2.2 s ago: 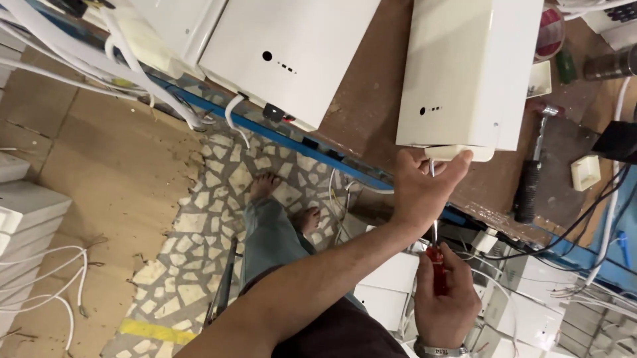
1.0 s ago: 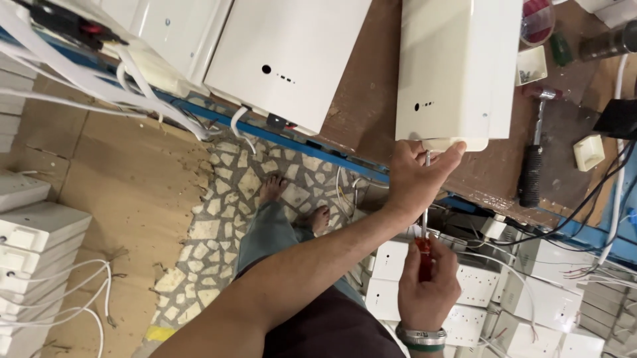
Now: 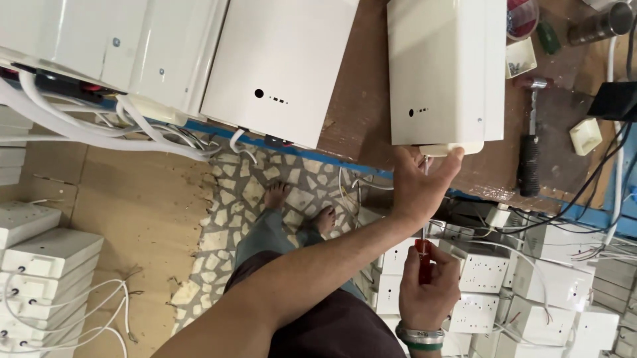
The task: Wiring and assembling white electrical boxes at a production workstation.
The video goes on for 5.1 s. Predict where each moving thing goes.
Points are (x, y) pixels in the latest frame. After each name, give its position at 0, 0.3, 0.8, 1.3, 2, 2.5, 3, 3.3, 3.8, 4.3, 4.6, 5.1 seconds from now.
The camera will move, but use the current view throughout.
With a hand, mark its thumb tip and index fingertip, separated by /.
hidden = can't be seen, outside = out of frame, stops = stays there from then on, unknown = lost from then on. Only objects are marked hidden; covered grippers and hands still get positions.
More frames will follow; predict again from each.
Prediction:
white electrical box with cream end cover: (446, 66) (443, 69) (440, 67) (450, 58) (450, 58) (450, 58) (445, 47) (438, 53) (435, 58) (432, 62) (451, 54) (451, 54)
red-handled screwdriver: (424, 233) (421, 233) (424, 233) (417, 238) (412, 239) (412, 236) (415, 234) (415, 234) (414, 231) (409, 233) (412, 229) (406, 234)
left hand: (459, 155)/(430, 144) (460, 155)/(428, 143) (447, 156)/(430, 151) (414, 172)/(418, 177) (426, 177)/(418, 180) (418, 161)/(421, 160) (448, 153)/(437, 147) (448, 150)/(430, 143) (448, 148)/(418, 141) (447, 150)/(417, 142) (425, 166)/(431, 174) (418, 172)/(425, 180)
right hand: (414, 249)/(432, 248) (411, 253)/(425, 250) (415, 253)/(430, 247) (409, 263)/(423, 251) (417, 265)/(404, 263) (406, 262)/(404, 258) (410, 256)/(407, 250) (408, 261)/(425, 237) (404, 254)/(419, 237) (401, 252)/(415, 239) (424, 248)/(406, 246) (413, 260)/(393, 262)

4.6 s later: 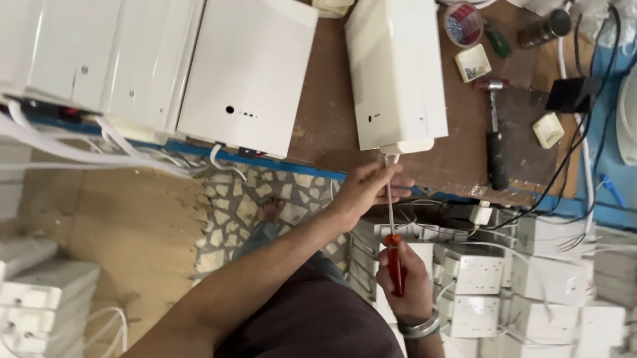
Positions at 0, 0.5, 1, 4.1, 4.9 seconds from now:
red-handled screwdriver: (391, 227) (387, 232) (392, 234) (378, 227) (377, 228)
left hand: (391, 167)/(400, 173) (388, 173)/(397, 180) (389, 172)/(396, 178) (387, 157)/(391, 165) (385, 160)/(389, 170)
right hand: (404, 243)/(388, 243) (396, 255)/(379, 260) (402, 256)/(380, 265) (393, 249)/(370, 253) (377, 252)/(369, 256)

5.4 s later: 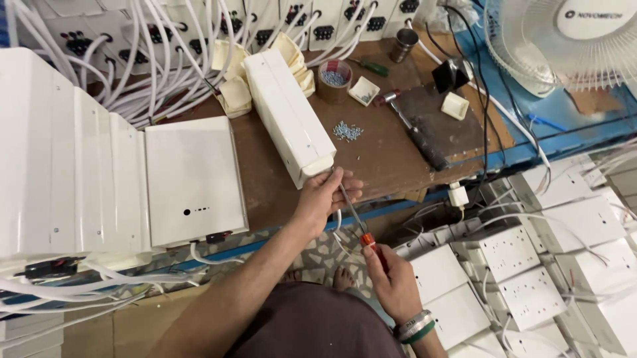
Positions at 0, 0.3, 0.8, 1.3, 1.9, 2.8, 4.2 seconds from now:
red-handled screwdriver: (362, 229) (361, 230) (360, 229) (365, 225) (374, 213) (375, 215) (349, 234)
left hand: (338, 170)/(349, 176) (335, 177)/(346, 177) (330, 177)/(337, 179) (342, 178)/(340, 183) (350, 131)/(335, 141) (337, 114)/(324, 127) (328, 159)/(324, 159)
right hand: (367, 250)/(367, 259) (374, 244)/(358, 259) (372, 245)/(359, 250) (369, 246)/(375, 238) (387, 228)/(374, 240) (379, 234)/(381, 234) (353, 259)/(356, 241)

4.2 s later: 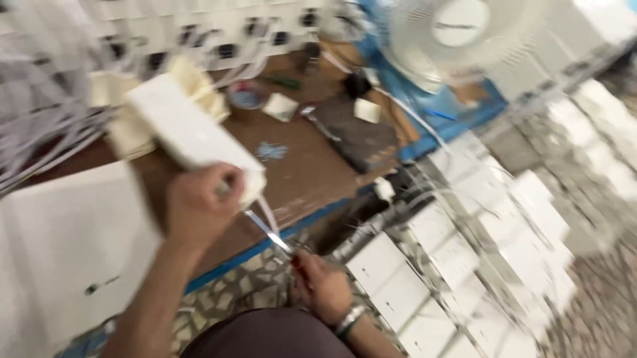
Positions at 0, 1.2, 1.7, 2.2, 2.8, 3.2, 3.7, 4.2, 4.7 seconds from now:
white electrical box with cream end cover: (194, 134) (196, 132) (198, 132) (199, 133) (190, 140) (199, 152) (209, 142) (210, 140) (211, 147)
red-handled screwdriver: (287, 249) (295, 245) (293, 249) (291, 249) (344, 247) (332, 159) (340, 156) stops
left hand: (247, 177)/(242, 177) (254, 160)/(253, 160) (256, 159)/(257, 160) (255, 159)/(257, 159) (231, 163)/(238, 156) (224, 190)/(193, 188) (240, 161)/(198, 164) (240, 158)/(197, 162) (236, 163)/(201, 165)
right hand: (296, 271)/(296, 251) (301, 259)/(299, 262) (302, 261)/(302, 267) (305, 250)/(300, 270) (343, 257)/(334, 249) (341, 173)/(341, 156) (265, 187)/(265, 201) (267, 185)/(266, 199) (281, 190)/(279, 190)

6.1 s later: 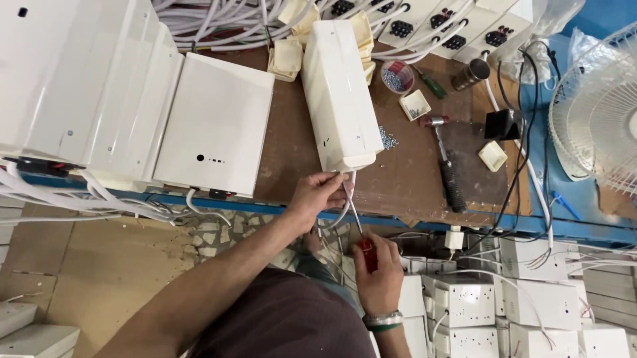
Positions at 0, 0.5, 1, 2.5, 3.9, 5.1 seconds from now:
white electrical box with cream end cover: (341, 95) (341, 95) (343, 104) (335, 112) (341, 109) (342, 106)
red-handled screwdriver: (361, 233) (358, 233) (356, 237) (347, 233) stops
left hand: (340, 177)/(349, 179) (337, 151)/(333, 152) (365, 49)/(351, 21) (354, 57)/(338, 45) (356, 57)/(344, 33) (358, 50)/(348, 27)
right hand: (357, 248)/(369, 233) (359, 257)/(362, 244) (360, 252)/(359, 249) (349, 250)/(349, 250) (353, 253)/(358, 251) (352, 256)/(346, 256)

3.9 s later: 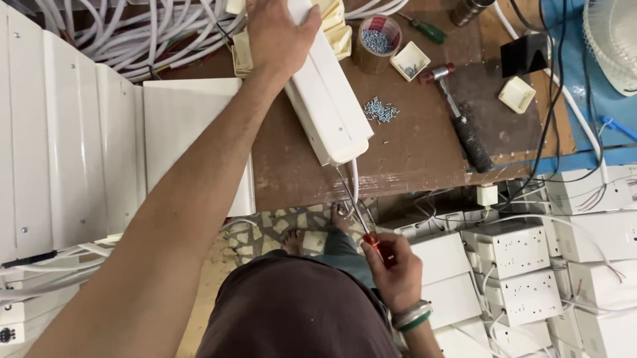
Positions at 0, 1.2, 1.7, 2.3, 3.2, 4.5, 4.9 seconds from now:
white electrical box with cream end cover: (318, 82) (319, 79) (317, 79) (320, 76) (317, 75) (306, 77) (316, 72)
red-handled screwdriver: (365, 229) (363, 228) (363, 226) (364, 230) (359, 230) (347, 228) (360, 228)
left hand: (317, 12)/outside (316, 4)/outside (315, 4)/outside outside outside (304, 75)/(296, 47) (313, 103)/(300, 80)
right hand: (370, 244)/(375, 240) (369, 246)/(364, 245) (366, 246)/(369, 242) (376, 240)/(363, 244) (374, 240)/(360, 245) (368, 235)/(352, 236) (353, 240)/(368, 233)

